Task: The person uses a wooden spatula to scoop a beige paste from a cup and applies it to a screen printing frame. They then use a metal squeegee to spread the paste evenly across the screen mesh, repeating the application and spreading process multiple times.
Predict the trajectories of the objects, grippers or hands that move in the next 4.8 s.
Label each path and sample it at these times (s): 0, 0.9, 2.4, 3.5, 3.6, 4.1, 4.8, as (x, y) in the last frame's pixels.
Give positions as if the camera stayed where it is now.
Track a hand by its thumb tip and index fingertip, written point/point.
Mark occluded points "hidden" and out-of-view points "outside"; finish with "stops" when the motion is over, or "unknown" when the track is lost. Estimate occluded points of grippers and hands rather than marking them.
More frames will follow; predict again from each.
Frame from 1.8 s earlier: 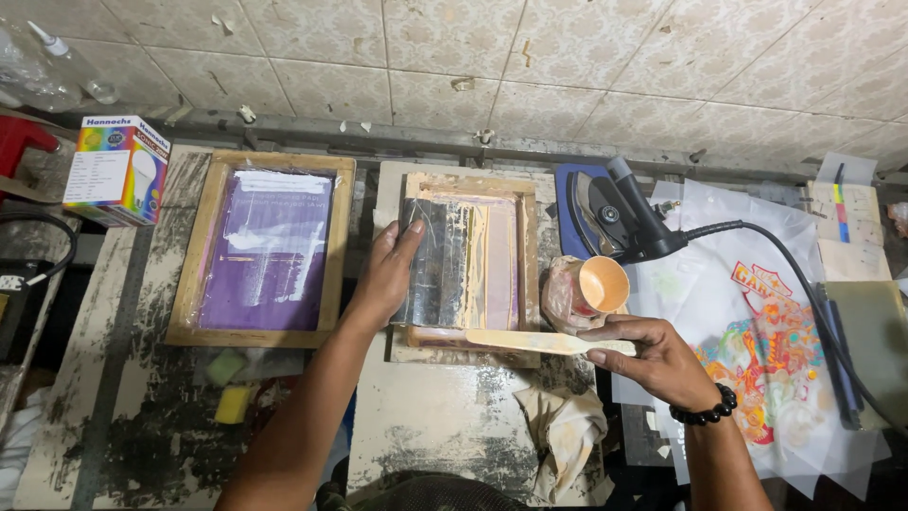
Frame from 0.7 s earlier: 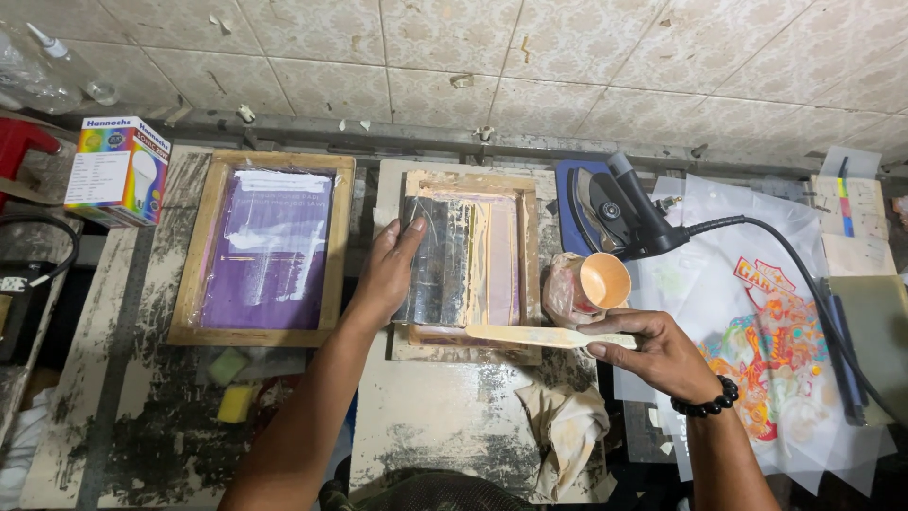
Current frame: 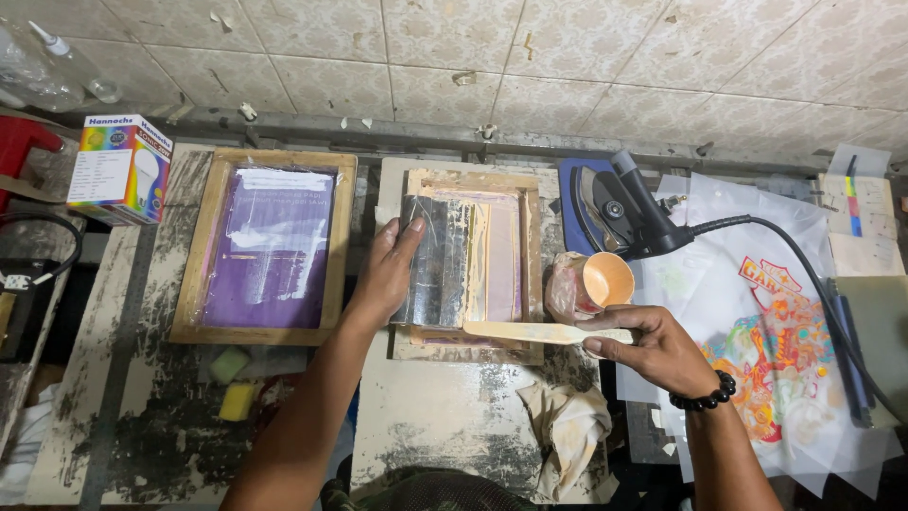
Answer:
wooden spatula: (548, 334) (550, 298) (517, 253) (495, 264) (497, 267) (524, 296) (501, 263)
metal squeegee: (438, 263) (441, 273) (413, 315) stops
left hand: (411, 222)/(418, 244) (426, 227)/(434, 247) (389, 279)/(397, 272) (394, 275)/(389, 266) (385, 284)/(379, 276) (384, 289)/(386, 275) (378, 289)/(378, 277)
right hand: (585, 345)/(573, 327) (582, 313)/(575, 294) (526, 276)/(529, 265) (504, 308)/(495, 289) (505, 315)/(498, 295) (526, 325)/(530, 294) (503, 309)/(501, 283)

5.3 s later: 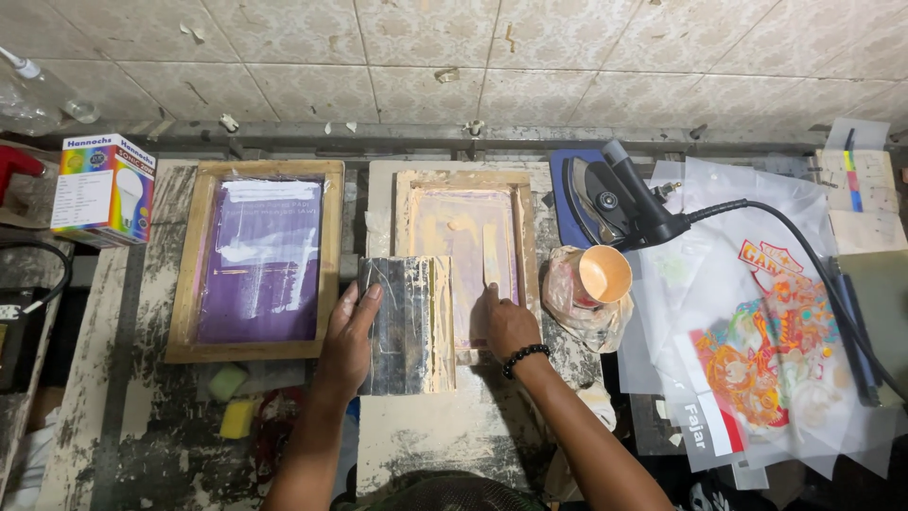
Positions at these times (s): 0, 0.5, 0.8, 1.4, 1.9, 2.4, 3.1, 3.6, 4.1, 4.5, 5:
wooden spatula: (491, 273) (495, 311) (616, 315) (605, 300) stops
metal squeegee: (406, 325) (403, 327) (406, 331) (444, 333) (463, 320) (519, 309) (527, 266) (527, 275) (479, 260) (473, 240) (518, 268)
left hand: (379, 289)/(368, 278) (372, 296)/(357, 287) (372, 303)/(354, 294) (406, 315)/(384, 314) (469, 320)/(447, 311) (432, 307)/(419, 297) (417, 304)/(415, 298) stops
right hand: (497, 324)/(493, 291) (510, 358)/(504, 325) (627, 367)/(629, 333) (580, 333)/(603, 292) (482, 377)/(482, 323) (522, 332)/(529, 322) (528, 252)/(533, 261) (531, 256)/(522, 262) (495, 279)/(498, 275) (488, 260)/(486, 253) (514, 271)/(538, 263)

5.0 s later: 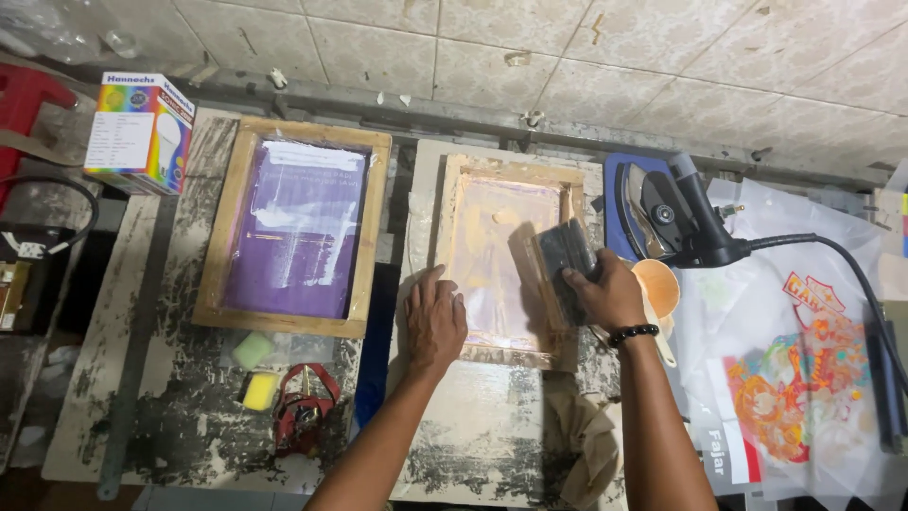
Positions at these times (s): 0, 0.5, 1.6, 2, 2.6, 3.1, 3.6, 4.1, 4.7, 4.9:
metal squeegee: (566, 273) (557, 217) (495, 235) (501, 226) (503, 211) (505, 224) (505, 203) (508, 231) (500, 209) (500, 258)
right hand: (563, 275)/(586, 269) (566, 228)/(568, 223) (515, 241)/(502, 235) (511, 232)/(501, 221) (518, 222)/(507, 214) (521, 236)/(507, 217) (530, 210)/(524, 211) (522, 236)/(506, 227) (514, 211)/(506, 198) (519, 264)/(507, 262)

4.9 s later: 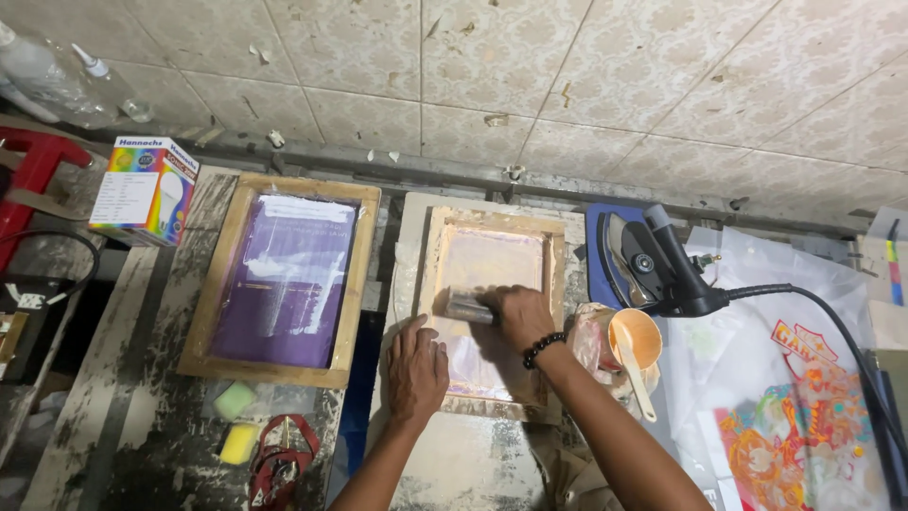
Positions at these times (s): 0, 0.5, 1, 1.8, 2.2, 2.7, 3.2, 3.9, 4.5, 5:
metal squeegee: (480, 308) (479, 316) (477, 291) (483, 274) (477, 308) (478, 309) (476, 264) (480, 305) (476, 281) (480, 278)
right hand: (498, 314)/(487, 311) (489, 322)/(479, 316) (496, 295)/(486, 290) (506, 285)/(499, 280) (493, 309)/(491, 315) (488, 322)/(476, 314) (493, 270)/(491, 268) (487, 315)/(481, 310) (493, 287)/(495, 285) (494, 288)/(481, 275)

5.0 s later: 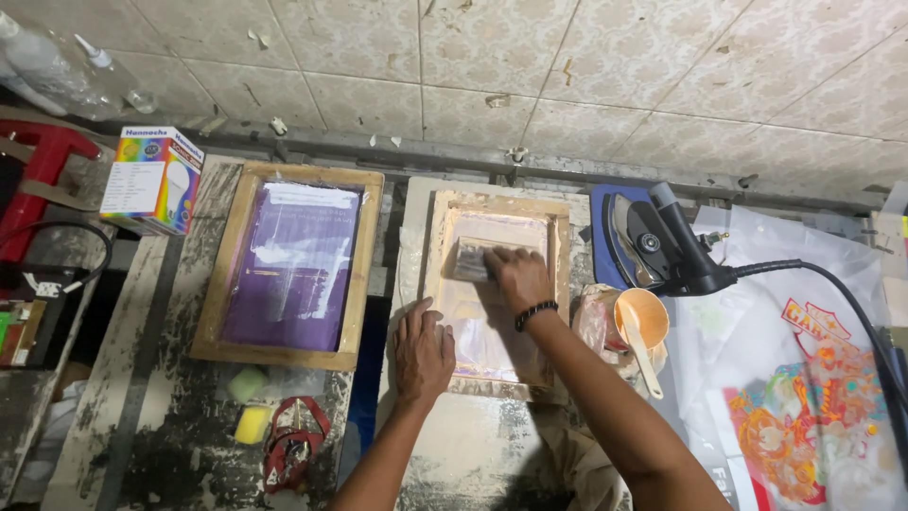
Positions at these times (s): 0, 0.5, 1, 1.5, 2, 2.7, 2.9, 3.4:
metal squeegee: (485, 261) (485, 234) (492, 258) (494, 236) (484, 309) (496, 254) (492, 234) (491, 261)
right hand: (499, 271)/(485, 259) (505, 243)/(504, 240) (503, 263)/(500, 262) (513, 248)/(511, 244) (507, 317)/(499, 311) (512, 261)/(504, 257) (510, 241)/(505, 236) (507, 263)/(505, 268)

